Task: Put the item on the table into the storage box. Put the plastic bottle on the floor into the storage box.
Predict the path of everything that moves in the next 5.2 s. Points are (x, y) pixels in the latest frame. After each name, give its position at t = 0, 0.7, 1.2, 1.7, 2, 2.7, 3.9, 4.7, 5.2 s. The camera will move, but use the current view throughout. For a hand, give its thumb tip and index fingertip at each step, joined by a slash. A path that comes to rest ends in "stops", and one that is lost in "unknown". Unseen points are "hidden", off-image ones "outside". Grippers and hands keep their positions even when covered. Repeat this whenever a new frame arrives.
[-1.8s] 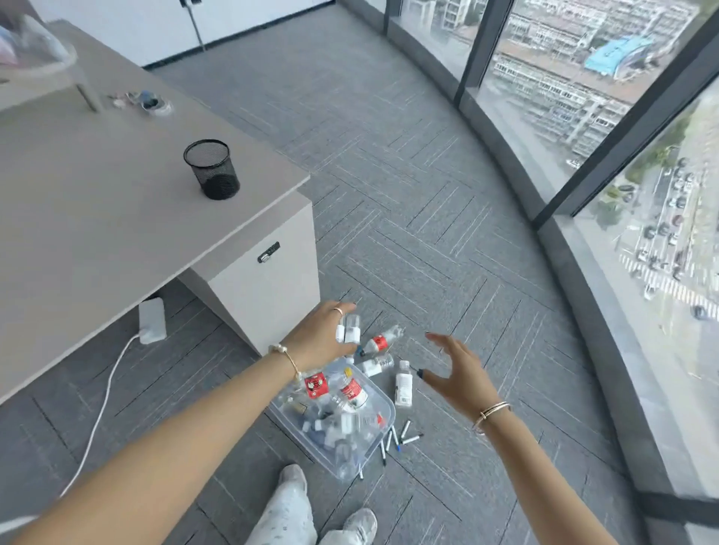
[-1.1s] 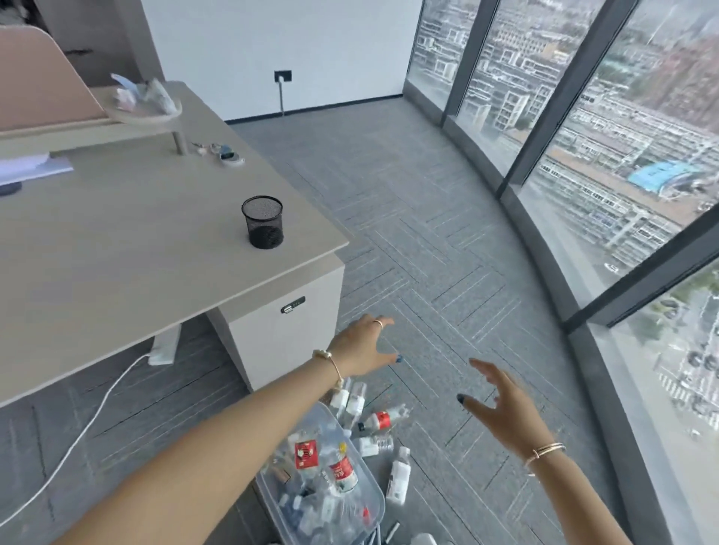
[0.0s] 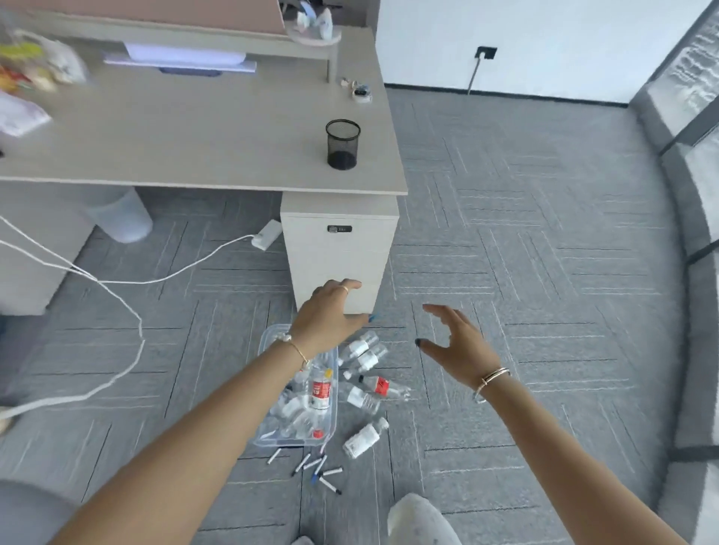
clear water bottle with white cap: (361, 398) (361, 398) (361, 398) (358, 397) (364, 391) (322, 379) (299, 398) stops
cola bottle with red label and black cap: (384, 388) (384, 388) (384, 388) (381, 387) (386, 380) (338, 359) (327, 344) stops
left hand: (368, 312)/(359, 281) (407, 363)/(388, 345) (379, 379)/(367, 371) (361, 387)/(341, 380) (372, 383)/(354, 369) (331, 369)/(306, 366) (327, 349)/(314, 343) (366, 376)/(353, 368) (368, 422)/(358, 414)
right hand: (417, 339)/(421, 304) (431, 355)/(424, 332) (398, 377)/(393, 360) (381, 393)/(371, 375) (380, 385)/(373, 365) (333, 360)/(327, 342) (341, 338)/(336, 329) (378, 371)/(368, 355) (362, 376)/(350, 361)

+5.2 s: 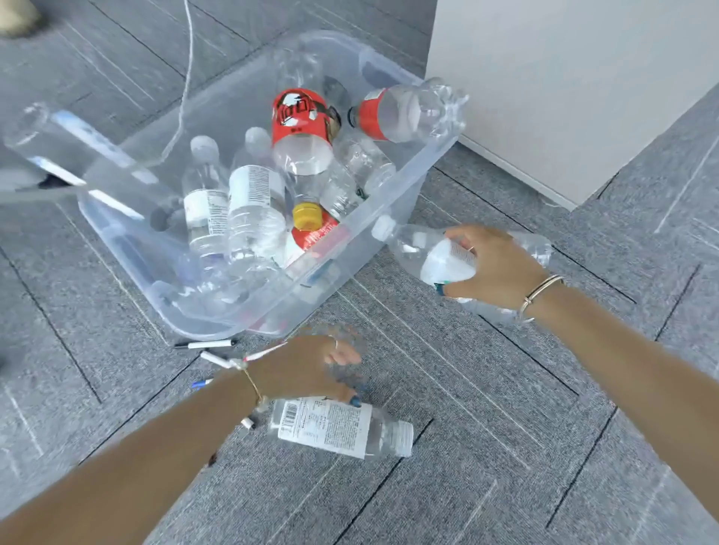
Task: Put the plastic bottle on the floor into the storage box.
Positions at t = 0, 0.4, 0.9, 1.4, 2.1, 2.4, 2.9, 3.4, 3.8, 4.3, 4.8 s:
clear water bottle with white cap: (452, 265) (448, 287) (606, 110) (246, 82) (245, 184) stops
clear water bottle with white cap: (526, 247) (526, 247) (526, 247) (526, 247) (526, 247) (526, 247) (482, 249) (480, 278) (584, 174) (342, 104) (363, 140)
wide bottle with white and yellow label: (335, 427) (372, 386) (445, 304) (138, 115) (183, 212) stops
right hand: (440, 293)/(441, 236) (444, 309)/(438, 252) (586, 161)/(613, 47) (206, 37)/(281, 17) (380, 117)/(379, 53) (491, 190)/(501, 136) (458, 274)/(465, 218) (480, 304)/(478, 249) (565, 192)/(588, 116) (318, 104)/(360, 75) (94, 89)/(91, 20)

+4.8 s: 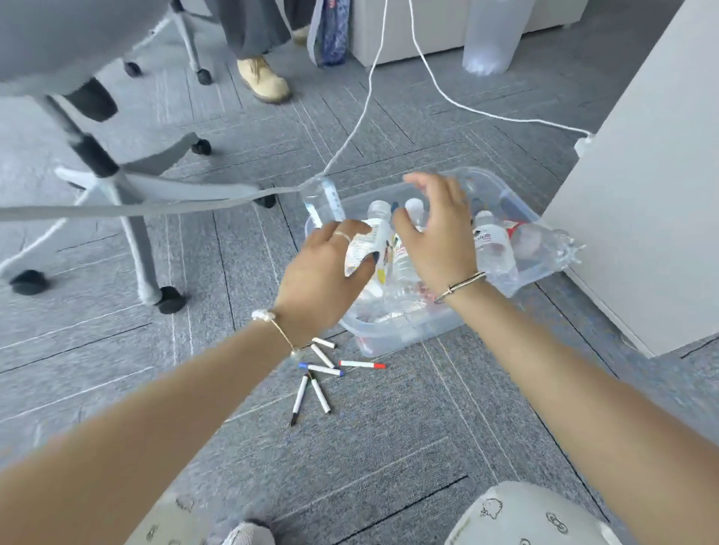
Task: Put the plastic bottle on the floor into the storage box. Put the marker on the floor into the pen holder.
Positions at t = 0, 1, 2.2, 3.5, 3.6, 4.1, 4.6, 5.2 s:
bunch of white markers with black caps: (322, 348) (322, 348) (317, 359) (309, 376) (313, 385) (296, 325) outside hidden
bunch of markers with red, blue and black caps: (322, 373) (322, 373) (314, 392) (336, 381) (333, 397) (319, 337) outside hidden
left hand: (374, 249)/(367, 221) (324, 322)/(320, 288) (311, 371)/(310, 366) (318, 379)/(316, 371) (315, 386)/(315, 383) (301, 320)/(301, 330) outside unknown
right hand: (398, 207)/(404, 178) (326, 371)/(332, 346) (310, 402)/(319, 375) (323, 378)/(325, 374) (324, 392)/(327, 386) (302, 336)/(303, 331) outside unknown

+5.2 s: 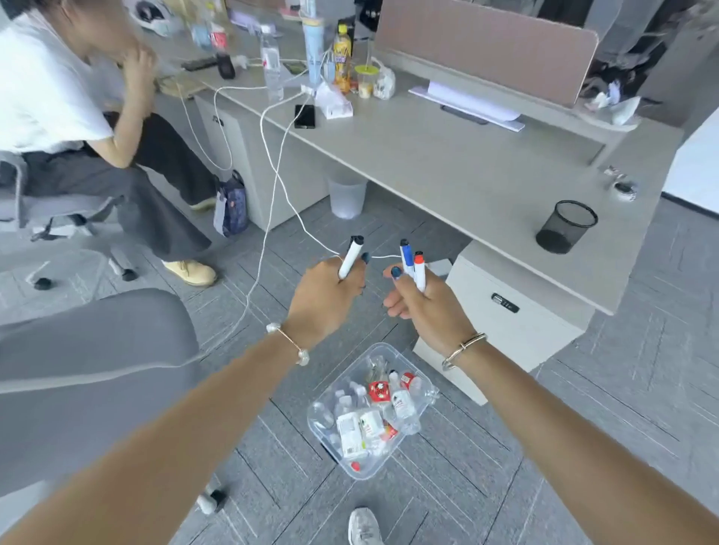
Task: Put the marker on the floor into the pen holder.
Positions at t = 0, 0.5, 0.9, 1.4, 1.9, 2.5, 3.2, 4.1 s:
bunch of white markers with black caps: (351, 258) (351, 173) (331, 124) (377, 87) (449, 75) (535, 103) (609, 159) (592, 193)
bunch of markers with red, blue and black caps: (413, 265) (395, 180) (366, 135) (409, 101) (473, 88) (555, 127) (592, 207) (569, 216)
left hand: (359, 257)/(359, 287) (355, 175)/(356, 200) (335, 123)/(332, 148) (384, 84)/(379, 107) (456, 70)/(447, 92) (541, 100)/(525, 120) (616, 161)/(598, 171) (608, 183)/(616, 202)
right hand: (398, 271)/(383, 276) (379, 180)/(370, 197) (347, 133)/(338, 146) (395, 98)/(386, 101) (460, 87)/(452, 89) (547, 123)/(539, 126) (594, 191)/(604, 196) (593, 221)/(605, 229)

